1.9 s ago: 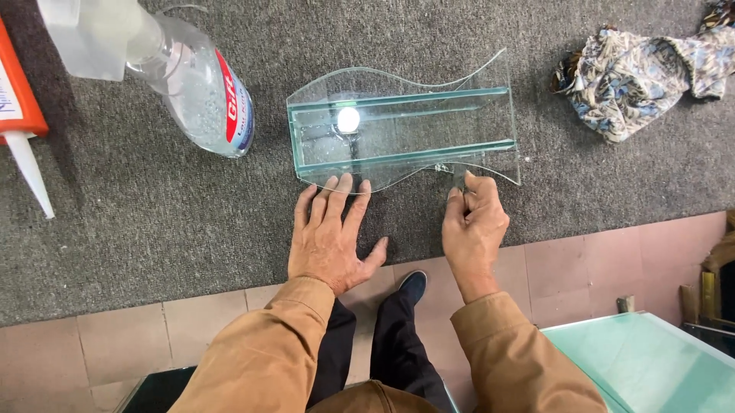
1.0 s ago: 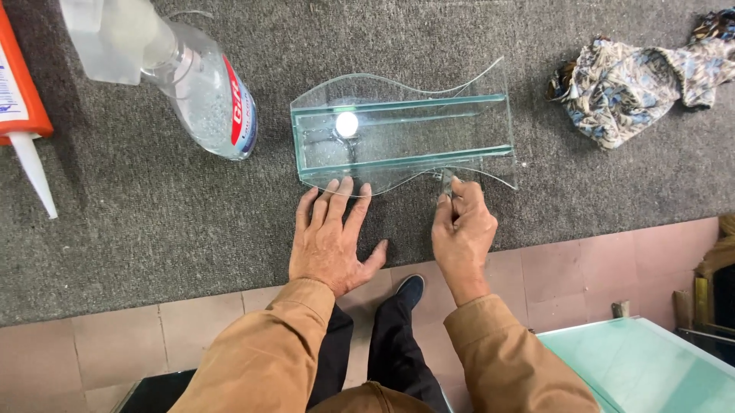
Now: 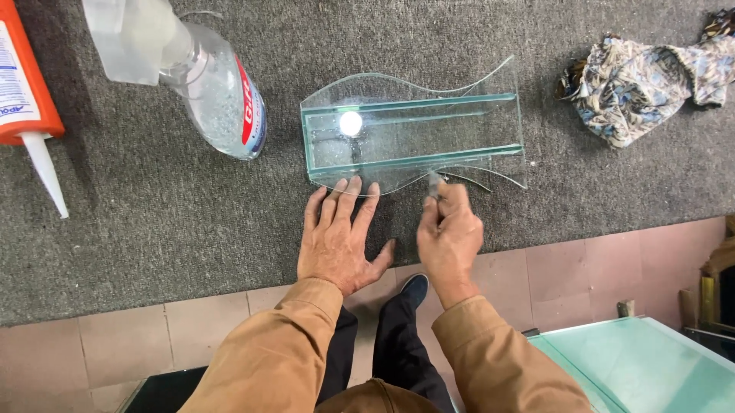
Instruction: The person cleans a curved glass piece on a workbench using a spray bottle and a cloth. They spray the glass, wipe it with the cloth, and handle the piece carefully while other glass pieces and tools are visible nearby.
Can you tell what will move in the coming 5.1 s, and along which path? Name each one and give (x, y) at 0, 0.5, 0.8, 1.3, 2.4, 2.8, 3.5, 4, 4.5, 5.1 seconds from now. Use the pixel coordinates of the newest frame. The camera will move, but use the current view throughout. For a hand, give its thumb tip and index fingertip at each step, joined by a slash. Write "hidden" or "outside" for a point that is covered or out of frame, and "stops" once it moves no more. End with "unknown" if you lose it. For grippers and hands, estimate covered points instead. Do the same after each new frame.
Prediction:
metal scraper blade: (435, 192) (479, 189) (463, 188) (441, 189) (431, 192) (458, 189) (437, 188) (436, 189) (494, 180) (485, 186)
right hand: (435, 203)/(435, 193) (477, 197)/(480, 184) (466, 198)/(466, 188) (443, 201)/(440, 191) (432, 202)/(429, 195) (453, 201)/(454, 193) (431, 200)/(433, 193) (426, 201)/(425, 195) (497, 195)/(491, 182) (491, 199)/(487, 189)

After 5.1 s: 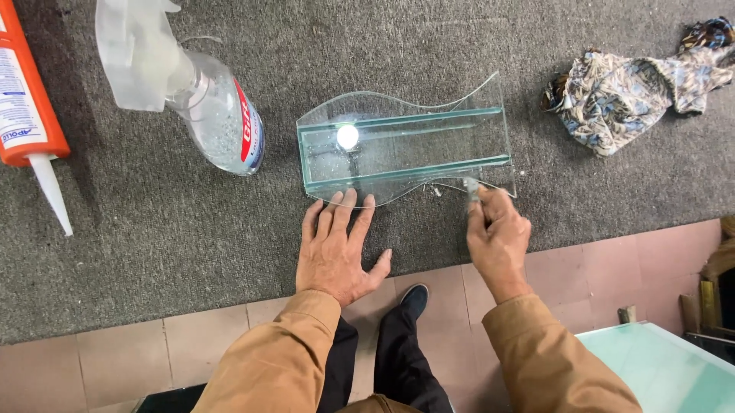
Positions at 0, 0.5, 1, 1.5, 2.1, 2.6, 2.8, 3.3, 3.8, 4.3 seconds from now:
curved glass vase: (404, 147) (404, 147) (404, 147) (404, 147) (425, 147) (425, 112) (431, 102) (421, 101) (424, 111) (419, 109)
metal scraper blade: (473, 195) (467, 196) (465, 199) (453, 271) (524, 340) (571, 236) (588, 223) stops
patterned cloth: (629, 96) (629, 96) (629, 96) (629, 96) (629, 96) (629, 96) (629, 96) (552, 130) (438, 181) (469, 143)
left hand: (388, 255)/(371, 199) (387, 254)/(371, 199) (377, 237)/(344, 201) (348, 237)/(315, 205) (377, 204)/(400, 86) (445, 170)/(370, 76) (438, 181)/(377, 84) (422, 151)/(375, 86) (405, 138)/(371, 83) (402, 141)/(364, 89)
right hand: (482, 208)/(477, 197) (471, 209)/(469, 197) (467, 211)/(467, 199) (453, 275)/(458, 258) (514, 341)/(513, 340) (545, 235)/(548, 236) (593, 143)/(641, 110) (482, 125)/(491, 105) (370, 261)/(366, 268) (483, 132)/(511, 116)

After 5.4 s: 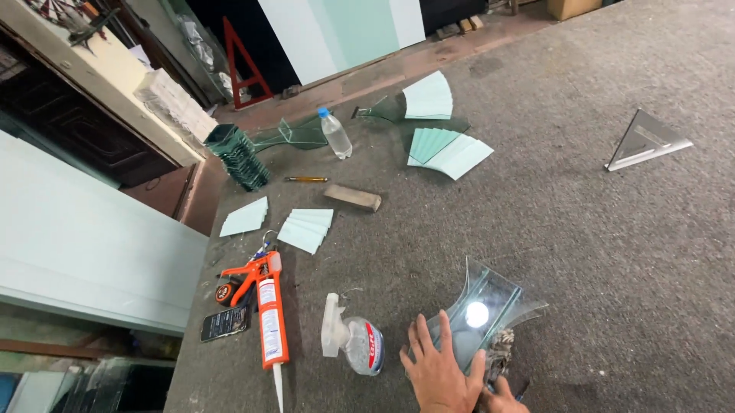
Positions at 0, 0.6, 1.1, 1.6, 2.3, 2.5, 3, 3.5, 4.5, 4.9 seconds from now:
patterned cloth: (500, 358) (522, 402) outside outside outside (561, 395) (569, 387) outside (484, 321) (469, 355)
clear spray bottle with red label: (355, 341) (355, 341) (355, 341) (355, 341) (355, 341) (355, 341) (355, 341) (355, 327) stops
left hand: (481, 348)/(440, 311) (474, 345)/(438, 310) (475, 345)/(439, 310) (476, 344)/(441, 308) (487, 351)/(440, 308) (487, 353)/(440, 307) (468, 363)/(424, 331) (364, 303)/(342, 277) (372, 313)/(361, 293) (370, 315)/(358, 296)
right hand: (469, 404)/(467, 384) (537, 338)/(541, 313) (474, 404)/(472, 382) (541, 331)/(549, 315) (554, 384)/(560, 383) (543, 312)/(566, 314) (567, 286)/(577, 290) (530, 378)/(547, 372) (452, 323)/(477, 313) (464, 393)/(459, 368)

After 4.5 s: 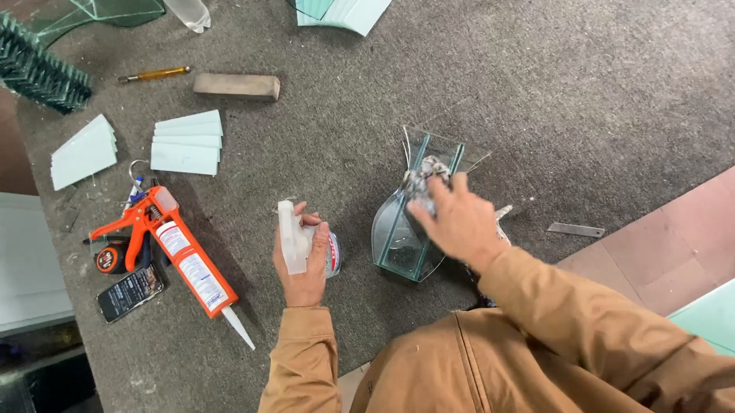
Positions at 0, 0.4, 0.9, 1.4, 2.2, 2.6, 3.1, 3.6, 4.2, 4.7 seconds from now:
curved glass vase: (419, 209) (419, 209) (419, 209) (419, 209) (428, 192) (412, 145) (406, 175) (423, 169) (414, 168) (411, 170)
patterned cloth: (434, 193) (424, 229) (408, 246) (433, 208) (541, 247) (531, 238) (509, 214) (489, 215) (474, 182) (482, 177)
clear spray bottle with red label: (310, 247) (309, 246) (313, 249) (325, 243) stops
left hand: (325, 223)/(305, 206) (325, 226)/(301, 210) (319, 237)/(288, 220) (402, 271)/(377, 251) (457, 177)/(394, 108) (426, 170)/(361, 91) (421, 197)/(365, 141) (459, 150)/(357, 130) (459, 180)/(391, 89) (454, 183)/(385, 93)
right hand: (413, 205)/(432, 187) (435, 264)/(423, 244) (431, 264)/(406, 232) (436, 221)/(418, 195) (552, 212)/(531, 213) (533, 201)/(515, 204) (498, 174)/(483, 172) (462, 186)/(447, 167) (465, 175)/(447, 149) (465, 158)/(450, 131)

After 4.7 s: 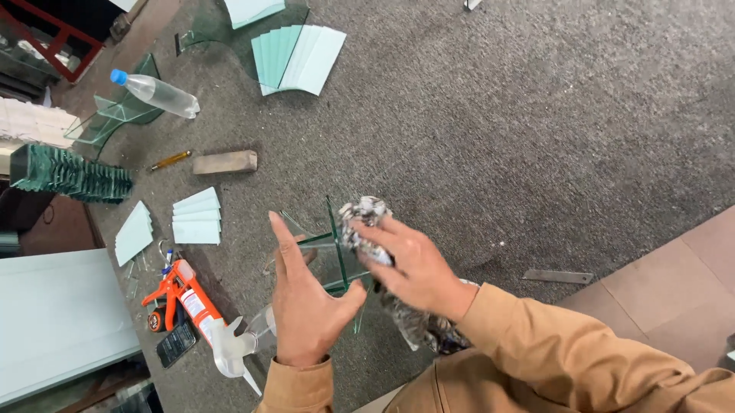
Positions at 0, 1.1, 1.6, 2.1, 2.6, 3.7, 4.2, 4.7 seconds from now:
curved glass vase: (323, 264) (318, 265) (318, 261) (323, 248) (323, 255) (321, 258) (316, 254) (313, 236)
patterned cloth: (388, 266) (426, 259) (417, 280) (437, 284) (404, 278) (401, 283) (430, 259) (454, 272)
left hand: (356, 279)/(271, 212) (301, 294)/(236, 251) (304, 262)/(261, 231) (310, 273)/(301, 197) (337, 276)/(309, 207) (341, 273)/(308, 212) (344, 251)/(287, 202) (296, 195)/(238, 202)
right hand: (364, 253)/(354, 222) (411, 219)/(403, 211) (381, 256)/(379, 241) (428, 250)/(417, 247) (372, 262)/(351, 239) (376, 271)/(345, 253) (426, 241)/(409, 217) (458, 239)/(454, 226)

